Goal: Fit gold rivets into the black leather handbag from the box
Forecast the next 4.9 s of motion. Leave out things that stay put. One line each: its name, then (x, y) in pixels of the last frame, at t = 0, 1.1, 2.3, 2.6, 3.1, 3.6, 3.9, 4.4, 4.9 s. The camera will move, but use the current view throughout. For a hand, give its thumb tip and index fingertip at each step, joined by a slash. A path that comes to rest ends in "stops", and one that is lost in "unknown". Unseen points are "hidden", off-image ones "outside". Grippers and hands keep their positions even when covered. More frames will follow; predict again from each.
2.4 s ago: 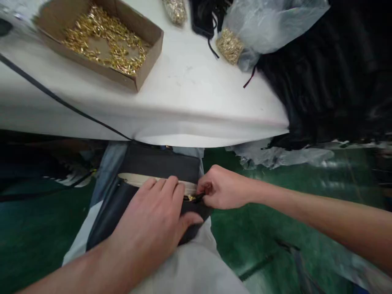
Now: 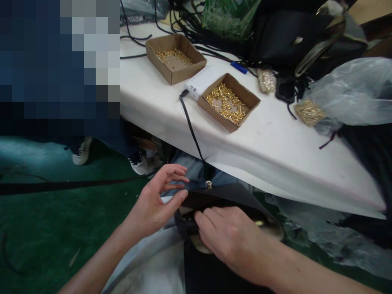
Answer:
black leather handbag: (224, 241) (223, 239) (222, 242) (225, 245) (225, 248) stops
left hand: (185, 190)/(185, 176) (196, 225)/(202, 192) (186, 215)/(189, 220) (187, 214)/(190, 217) (187, 216)/(190, 219) (187, 216)/(188, 219) (187, 216)/(188, 219) (185, 215)/(186, 217) (189, 211)/(189, 215)
right hand: (202, 225)/(201, 231) (211, 216)/(202, 214) (204, 219)/(205, 222) (202, 224)/(203, 223) (205, 231)/(198, 219) (203, 231)/(190, 212) (204, 232)/(191, 217) (210, 219)/(203, 225) (203, 216)/(195, 222)

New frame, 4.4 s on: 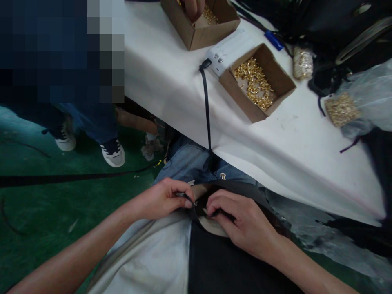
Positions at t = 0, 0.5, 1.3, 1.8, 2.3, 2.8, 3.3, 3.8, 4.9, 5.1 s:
black leather handbag: (232, 247) (232, 248) (231, 245) (225, 239) (221, 237) (219, 239) (229, 241) (238, 238) (230, 240) (230, 241)
left hand: (191, 206)/(192, 208) (196, 204)/(194, 207) (197, 202)/(195, 205) (196, 215)/(199, 200) (197, 222)/(201, 201) (192, 208)/(194, 200) (191, 203)/(190, 200) (199, 205)/(194, 205) (197, 208)/(199, 205) (198, 208)/(201, 206)
right hand: (218, 214)/(211, 220) (211, 210)/(202, 215) (210, 203)/(199, 208) (209, 204)/(199, 208) (207, 204)/(198, 206) (206, 203)/(196, 207) (200, 205)/(196, 212) (206, 206)/(201, 216) (205, 207)/(194, 209) (207, 206)/(199, 211)

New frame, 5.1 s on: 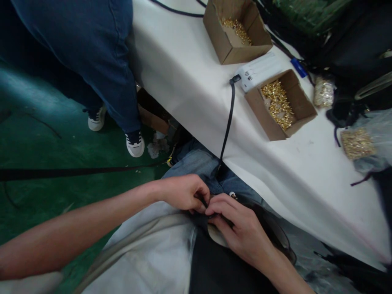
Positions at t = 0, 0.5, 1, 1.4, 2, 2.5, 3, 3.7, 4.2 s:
black leather handbag: (236, 253) (230, 251) (233, 251) (233, 252) (233, 255) (239, 256) (240, 255) (241, 255) (244, 255)
left hand: (205, 215)/(207, 213) (202, 212)/(204, 215) (204, 216)/(208, 222) (206, 214)/(212, 217) (209, 214)/(211, 221) (220, 219)/(219, 196) (215, 227)/(218, 210) (215, 224)/(223, 215) (222, 208)/(225, 211)
right hand: (215, 214)/(207, 218) (215, 215)/(209, 224) (225, 221)/(211, 226) (224, 220)/(211, 225) (225, 223)/(212, 224) (233, 226)/(221, 232) (230, 230)/(218, 235) (232, 232)/(219, 233) (235, 231)/(223, 232)

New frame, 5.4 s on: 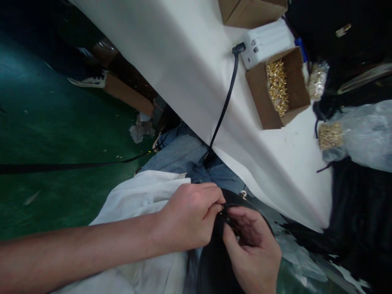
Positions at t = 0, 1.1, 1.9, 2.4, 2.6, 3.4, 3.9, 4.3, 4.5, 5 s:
left hand: (217, 205)/(224, 213) (215, 204)/(216, 213) (210, 210)/(212, 212) (217, 204)/(207, 213) (219, 203)/(207, 212) (216, 214)/(213, 225) (218, 213)/(218, 227) (205, 211)/(224, 213) (203, 217)/(220, 216) (205, 214)/(228, 209)
right hand: (227, 221)/(229, 214) (220, 220)/(214, 214) (222, 220)/(224, 212) (226, 222)/(227, 223) (225, 223)/(228, 223) (226, 223)/(226, 220) (227, 225)/(221, 224) (225, 220)/(223, 221) (225, 221)/(225, 223) (225, 214)/(224, 213)

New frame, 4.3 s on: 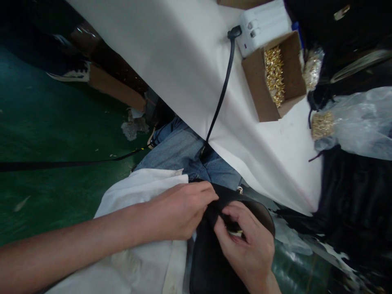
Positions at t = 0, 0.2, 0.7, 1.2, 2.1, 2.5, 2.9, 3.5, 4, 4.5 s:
black leather handbag: (228, 241) (229, 242) (228, 239) (230, 234) (235, 233) (237, 232) (240, 233) (241, 231) (241, 229) (238, 230)
left hand: (203, 207)/(223, 207) (201, 213)/(218, 211) (203, 210)/(226, 203) (205, 198)/(206, 205) (204, 199)/(203, 213) (206, 201)/(203, 214) (207, 206)/(205, 219) (207, 205)/(205, 220) (208, 204)/(206, 216) (206, 204)/(204, 216)
right hand: (224, 214)/(221, 215) (224, 215)/(223, 217) (223, 208)/(222, 208) (219, 210)/(215, 208) (215, 222)/(211, 219) (217, 225)/(210, 222) (223, 233)/(211, 225) (223, 231)/(211, 222) (228, 234)/(213, 222) (212, 225)/(207, 219)

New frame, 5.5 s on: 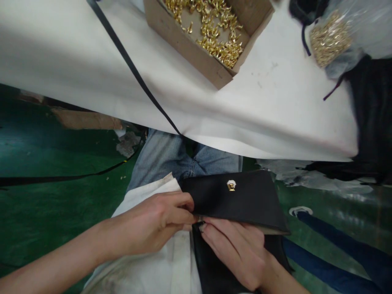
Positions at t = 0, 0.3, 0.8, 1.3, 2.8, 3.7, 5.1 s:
left hand: (189, 221)/(189, 237) (195, 211)/(193, 229) (202, 200)/(200, 207) (191, 209)/(183, 222) (197, 213)/(195, 212) (212, 224)/(194, 219) (201, 223)/(198, 223)
right hand: (213, 239)/(201, 229) (215, 239)/(202, 231) (224, 241)/(204, 226) (221, 244)/(201, 226) unknown

